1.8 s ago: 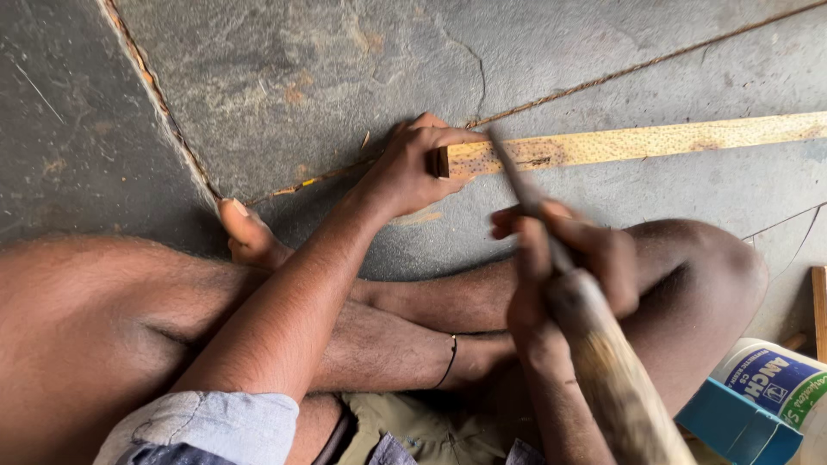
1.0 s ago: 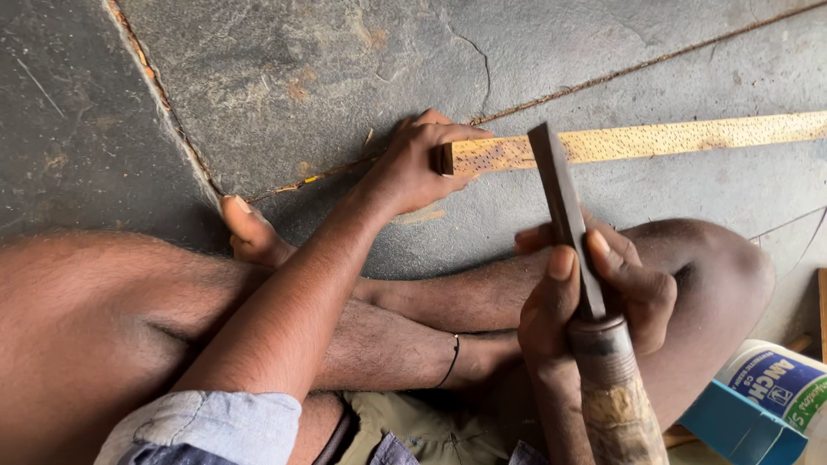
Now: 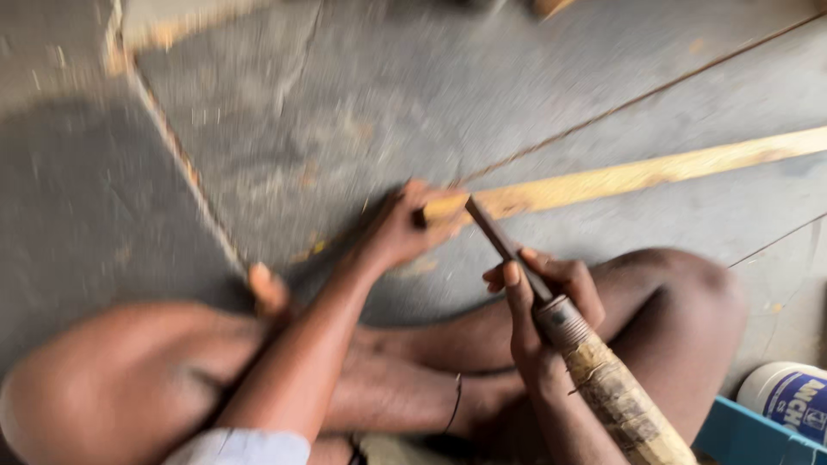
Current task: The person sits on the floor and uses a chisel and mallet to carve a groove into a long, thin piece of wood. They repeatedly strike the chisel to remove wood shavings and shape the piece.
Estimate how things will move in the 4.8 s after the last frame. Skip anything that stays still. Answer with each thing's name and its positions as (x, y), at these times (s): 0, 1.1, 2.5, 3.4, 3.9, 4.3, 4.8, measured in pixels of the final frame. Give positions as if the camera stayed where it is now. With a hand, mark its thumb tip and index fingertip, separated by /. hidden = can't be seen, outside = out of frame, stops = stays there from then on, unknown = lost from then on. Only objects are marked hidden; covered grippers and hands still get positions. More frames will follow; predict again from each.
wooden-handled chisel: (571, 333) (657, 350) (554, 301) (658, 349) (687, 365) (666, 384) (607, 382)
long thin wooden plank: (640, 174) (667, 208) (741, 220) (320, 219) (270, 225) (233, 243) (269, 243)
left hand: (457, 234)/(461, 193) (462, 245)/(441, 199) (442, 302)/(466, 251) (472, 277)/(504, 189) (281, 253)/(297, 198) (441, 297)/(451, 226) (451, 271)/(441, 228)
right hand: (512, 269)/(525, 263) (636, 275)/(632, 280) (551, 228)/(541, 236) (669, 289)/(647, 277) (676, 288)/(668, 272) (619, 293)/(624, 285) (558, 305)/(569, 306)

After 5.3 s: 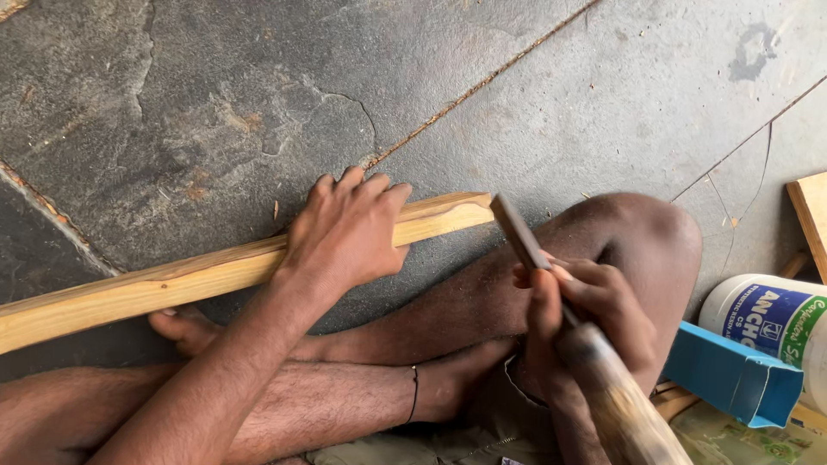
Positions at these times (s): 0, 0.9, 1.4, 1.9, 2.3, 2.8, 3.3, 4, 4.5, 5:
wooden-handled chisel: (588, 351) (626, 316) (602, 395) (583, 332) (600, 318) (560, 336) (543, 330) (582, 358) (572, 355) (543, 331)
long thin wooden plank: (220, 273) (404, 224) (214, 259) (402, 206) (384, 205) (403, 215) (326, 238) stops
left hand: (397, 248)/(400, 181) (372, 276)/(395, 201) (386, 247)/(403, 206) (366, 246)/(394, 185) (361, 252)/(397, 188) (388, 257)/(391, 202) (397, 279)/(393, 187) (382, 263)/(393, 196) (378, 259)/(399, 184) (379, 261)/(404, 181)
right hand: (549, 269)/(562, 281) (579, 231)/(617, 245) (524, 298)/(543, 284) (517, 264)/(536, 256) (525, 257)/(541, 244) (500, 250)/(515, 249) (483, 244)/(499, 247) (542, 270)/(555, 284) (520, 262)/(539, 272) (490, 242)/(505, 250)

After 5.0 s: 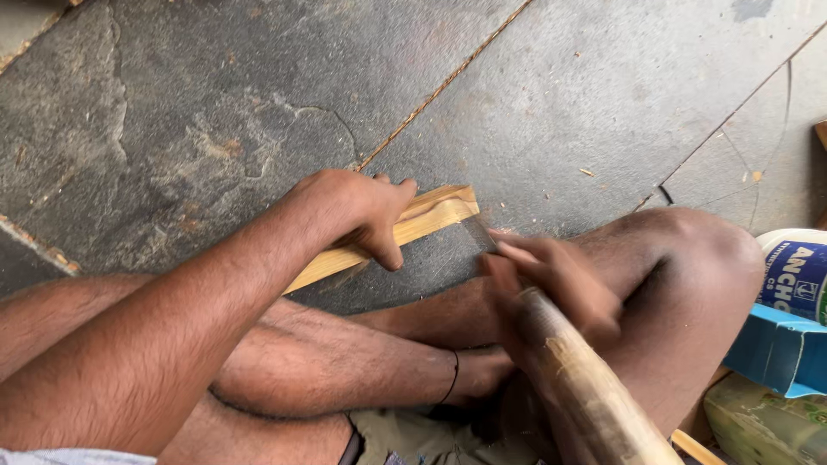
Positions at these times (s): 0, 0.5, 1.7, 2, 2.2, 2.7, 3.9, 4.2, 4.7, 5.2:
wooden-handled chisel: (558, 342) (548, 332) (565, 335) (599, 378) (557, 339) (578, 344) (578, 334) (558, 327) (576, 333) (570, 337)
right hand: (490, 252)/(508, 257) (482, 243)/(496, 244) (525, 274)/(537, 267) (543, 293)/(558, 276) (497, 253)/(504, 255) (526, 271)/(541, 257) (522, 260)/(542, 252) (495, 246)/(511, 243) (524, 255)/(544, 255) (502, 250)/(522, 244)

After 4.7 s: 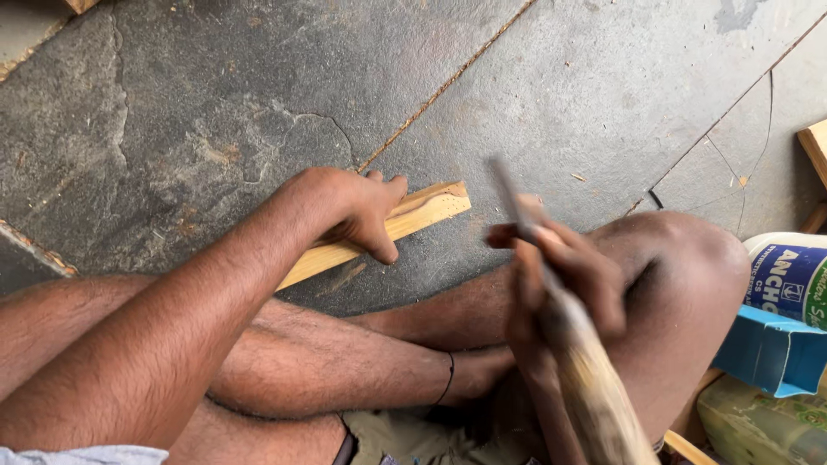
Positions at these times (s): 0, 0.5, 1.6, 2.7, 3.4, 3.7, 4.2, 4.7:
wooden-handled chisel: (569, 325) (563, 330) (584, 345) (564, 323) (581, 338) (607, 307) (592, 322) (568, 298)
long thin wooden plank: (320, 260) (315, 252) (314, 253) (313, 248) (317, 240) (399, 203) (244, 260) (238, 254)
left hand: (382, 265)/(395, 178) (382, 262)/(393, 178) (378, 255)/(389, 178) (381, 256)/(393, 173) (379, 248)/(389, 191) (387, 236)/(411, 169) (415, 216)/(416, 149) (408, 224)/(413, 159)
right hand: (518, 250)/(537, 250) (497, 246)/(516, 240) (551, 278)/(569, 261) (495, 227)/(510, 226) (541, 253)/(566, 242) (545, 242)/(587, 219) (528, 254)/(538, 249) (491, 227)/(504, 226)

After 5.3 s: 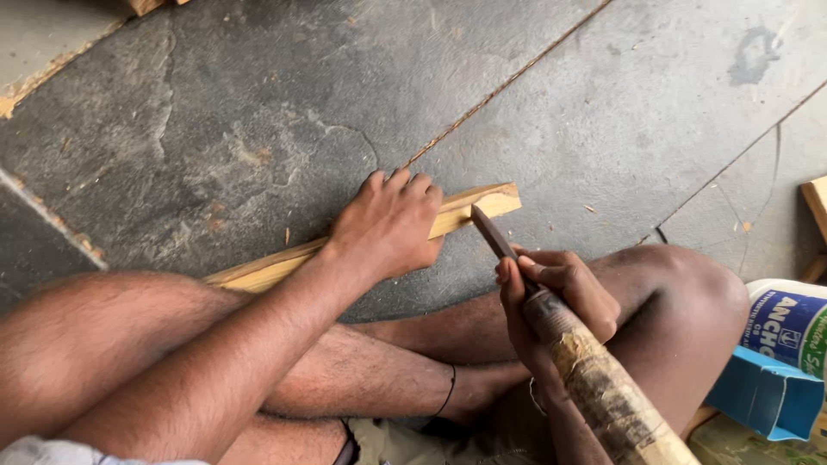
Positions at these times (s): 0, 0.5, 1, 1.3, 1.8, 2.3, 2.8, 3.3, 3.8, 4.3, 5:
wooden-handled chisel: (563, 333) (583, 331) (603, 352) (565, 323) (585, 320) (622, 375) (586, 352) (573, 336) (573, 334) (589, 328) (579, 326)
long thin wooden plank: (278, 266) (276, 262) (273, 269) (275, 262) (273, 257) (271, 260) (272, 251) (273, 260) (269, 261) (270, 256) (266, 262)
left hand: (432, 235)/(421, 205) (433, 231)/(423, 203) (427, 229)/(416, 204) (426, 229)/(417, 199) (427, 223)/(417, 197) (428, 217)/(412, 199) stops
right hand: (513, 255)/(530, 266) (531, 262)/(542, 270) (512, 247)/(527, 253) (505, 240)/(523, 245) (539, 250)/(555, 244) (510, 232)/(525, 234) (521, 240)/(535, 246) (513, 244)/(524, 253) (513, 240)/(526, 244) (539, 235)/(550, 237) (515, 226)/(528, 232)

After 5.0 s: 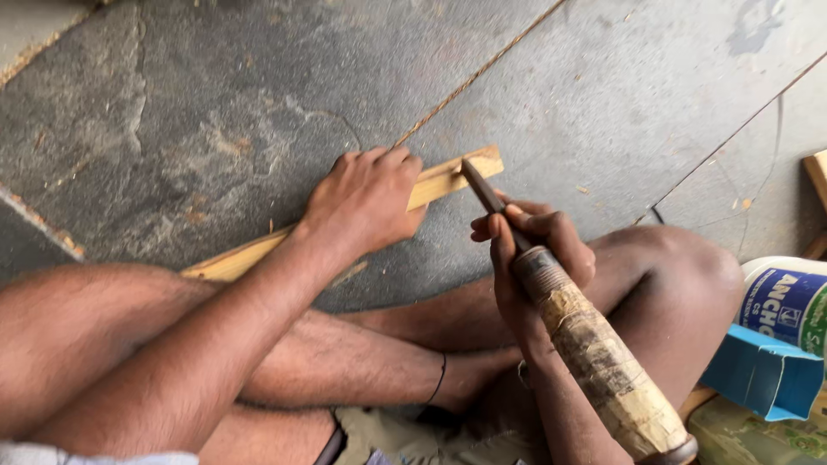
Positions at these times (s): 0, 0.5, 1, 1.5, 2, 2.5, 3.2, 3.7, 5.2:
wooden-handled chisel: (566, 305) (575, 303) (577, 296) (591, 316) (587, 308) (572, 296) (594, 306) (583, 307) (581, 280)
long thin wooden plank: (253, 253) (255, 248) (250, 244) (250, 243) (244, 237) (243, 249) (247, 240) (241, 249) (241, 240)
left hand: (416, 198)/(406, 177) (420, 203)/(417, 163) (413, 198)/(412, 182) (416, 193)/(414, 175) (414, 195)/(414, 175) (415, 188)/(413, 174) (414, 193)/(408, 183) stops
right hand: (500, 206)/(514, 211) (505, 205)/(519, 207) (514, 199)/(529, 192) (567, 239)/(582, 228) (540, 219)/(548, 194) (503, 200)/(516, 204) (538, 222)/(537, 225) (512, 213)/(522, 219) (518, 190)/(533, 180)

